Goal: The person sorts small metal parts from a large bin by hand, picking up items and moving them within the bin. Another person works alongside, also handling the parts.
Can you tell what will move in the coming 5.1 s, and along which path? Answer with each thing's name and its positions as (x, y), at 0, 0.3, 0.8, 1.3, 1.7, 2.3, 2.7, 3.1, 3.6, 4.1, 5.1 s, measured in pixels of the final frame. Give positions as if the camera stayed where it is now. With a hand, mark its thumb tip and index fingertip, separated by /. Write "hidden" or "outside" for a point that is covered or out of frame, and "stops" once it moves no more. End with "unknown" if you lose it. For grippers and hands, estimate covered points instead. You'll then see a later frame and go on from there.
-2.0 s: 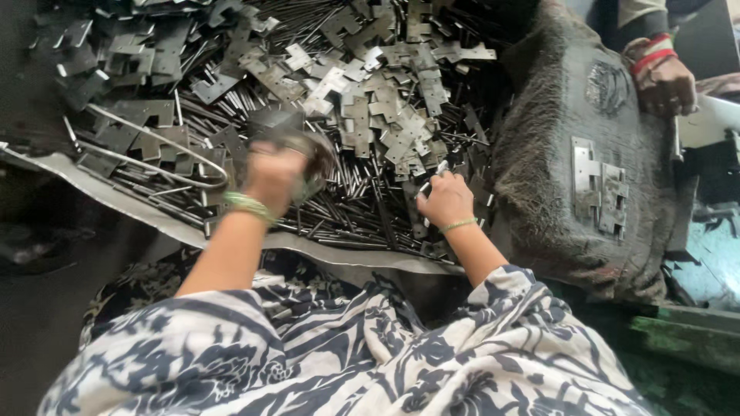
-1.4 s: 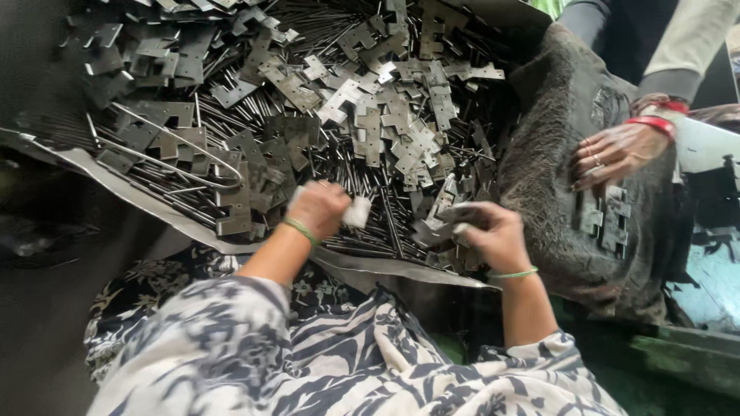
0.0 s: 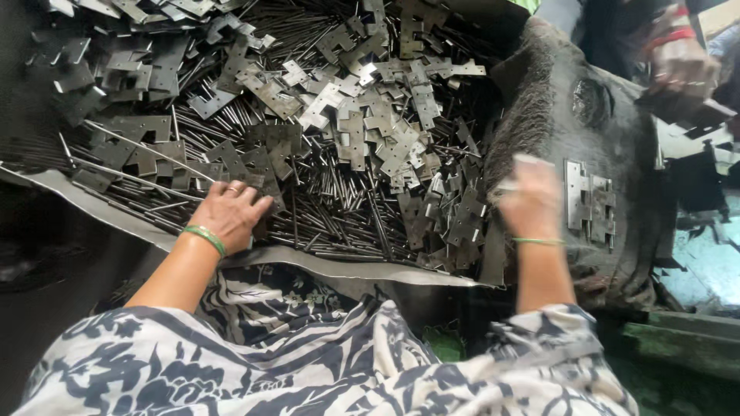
notched steel hinge leaf: hidden hidden (273, 193) (304, 189) (267, 205) (247, 216) (326, 221) (512, 167) (571, 193) hidden hidden
notched steel hinge leaf: hidden hidden hidden hidden (398, 214) (398, 204) (349, 236) (516, 171) (580, 193) hidden hidden
notched steel hinge leaf: hidden hidden hidden hidden hidden hidden hidden hidden hidden (344, 135) (420, 240)
left hand: (243, 224)/(266, 199) (282, 219)/(289, 214) (285, 235)/(290, 233) (304, 199)/(300, 190) (275, 192)/(267, 180) (241, 176)/(267, 173) (312, 195)/(338, 197) (317, 208)/(291, 177) (305, 229)/(277, 192) (314, 240)/(286, 197) (324, 207)/(329, 198)
right hand: (511, 192)/(514, 167) (391, 187)/(382, 144) (390, 165)/(408, 141) (422, 147)/(423, 135) (399, 237)/(398, 204) (395, 216)/(399, 188) (359, 251)/(352, 215) (526, 189)/(527, 163) (479, 172)/(480, 154) (364, 167)/(350, 145) (449, 239)/(443, 216)

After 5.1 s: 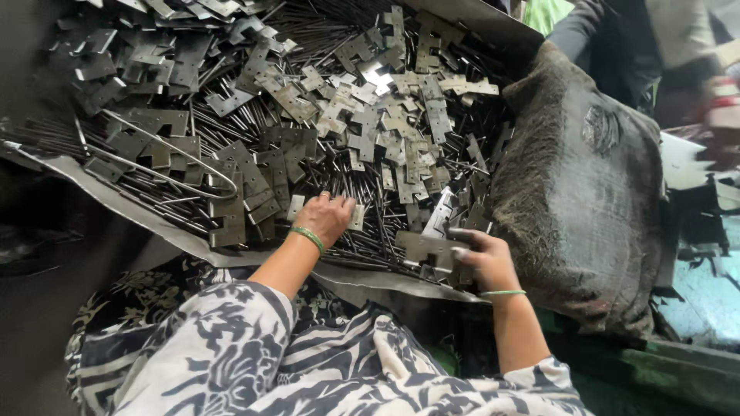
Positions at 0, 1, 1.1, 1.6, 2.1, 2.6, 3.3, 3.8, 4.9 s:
notched steel hinge leaf: (326, 213) (570, 190) (616, 201) (584, 229) stops
notched steel hinge leaf: (432, 251) (573, 192) (618, 203) (591, 230) stops
notched steel hinge leaf: hidden hidden hidden (314, 151) (273, 130) (345, 197) (371, 213) (647, 207) (607, 231)
notched steel hinge leaf: hidden hidden hidden hidden (371, 155) (439, 247) (392, 228) (648, 212) (612, 233)
left hand: (340, 211)/(346, 203) (331, 158)/(318, 130) (322, 160)/(317, 128) (341, 172)/(335, 146) (266, 163)/(262, 153) (354, 196)/(355, 188) (373, 217)/(388, 222) (334, 204)/(349, 184) (291, 176)/(294, 170)
right hand: (460, 253)/(455, 230) (563, 222)/(575, 202) (596, 229)/(616, 210) (406, 182)/(402, 145) (405, 212)/(383, 181) (473, 263)/(455, 240) (396, 251)/(395, 213) (609, 232)/(630, 212) (399, 170)/(394, 166)

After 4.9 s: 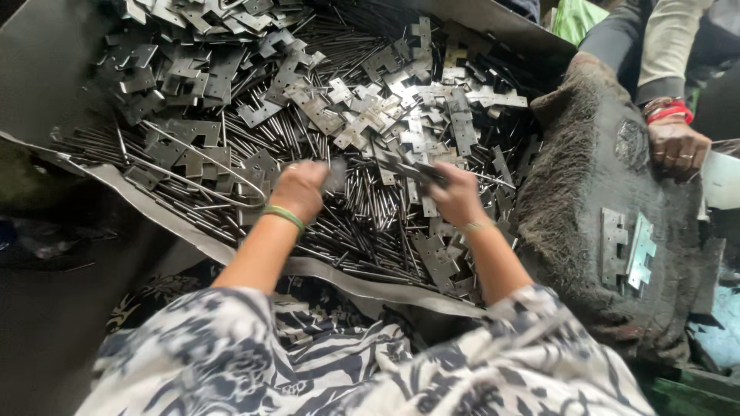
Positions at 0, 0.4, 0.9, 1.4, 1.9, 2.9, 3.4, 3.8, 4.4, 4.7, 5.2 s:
notched steel hinge leaf: (326, 176) (347, 177) (376, 227) (706, 244) (662, 276) stops
notched steel hinge leaf: (410, 169) (497, 218) (394, 240) (708, 249) (668, 278) stops
notched steel hinge leaf: hidden hidden hidden (308, 176) (299, 193) (350, 216) (314, 212) (372, 234) (605, 233) (586, 239) (586, 239)
notched steel hinge leaf: hidden hidden hidden hidden (480, 193) (453, 258) (429, 224) (394, 251) (615, 237) (593, 241) (593, 241)
notched steel hinge leaf: hidden hidden hidden hidden hidden hidden hidden hidden hidden (345, 187) (292, 177)
notched steel hinge leaf: hidden hidden hidden hidden hidden hidden hidden hidden hidden (441, 197) (427, 249)
left hand: (319, 181)/(323, 174) (348, 184)/(353, 186) (388, 252)/(392, 236) (305, 211)/(298, 188) (287, 173)/(286, 168) (362, 216)/(361, 216) (317, 194)/(325, 187) (379, 234)/(383, 233) (303, 199)/(317, 181) (328, 187)/(343, 176) (298, 180)/(308, 163)
right hand: (425, 178)/(420, 174) (503, 207)/(505, 197) (396, 265)/(386, 230) (675, 262)/(701, 250) (482, 199)/(488, 179) (473, 269)/(460, 245) (432, 246)/(433, 218) (395, 264)/(387, 229) (584, 238)/(595, 219) (431, 217)/(445, 192) (454, 256)/(444, 244)

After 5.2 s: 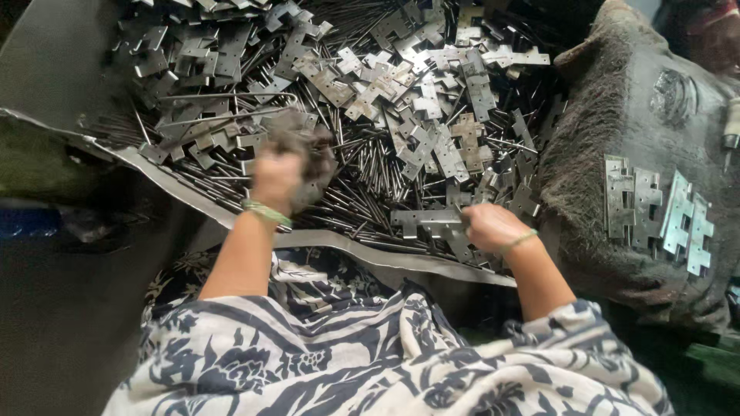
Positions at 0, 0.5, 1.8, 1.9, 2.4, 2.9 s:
notched steel hinge leaf: (298, 148) (311, 207) (675, 160) (661, 169) stops
notched steel hinge leaf: (445, 220) (481, 197) (682, 163) (672, 172) stops
notched steel hinge leaf: hidden hidden hidden (322, 156) (301, 133) (333, 174)
notched steel hinge leaf: hidden hidden hidden hidden (436, 156) (461, 215)
left hand: (309, 152)/(318, 134) (319, 207)/(321, 204) (332, 176)/(331, 158) (346, 178)/(349, 164) (326, 158)/(326, 121) (333, 172)/(333, 160)
right hand: (476, 226)/(466, 214) (493, 220)/(481, 194) (644, 170)/(657, 143) (550, 158)/(554, 142) (467, 184)/(460, 159) (485, 224)/(475, 208)

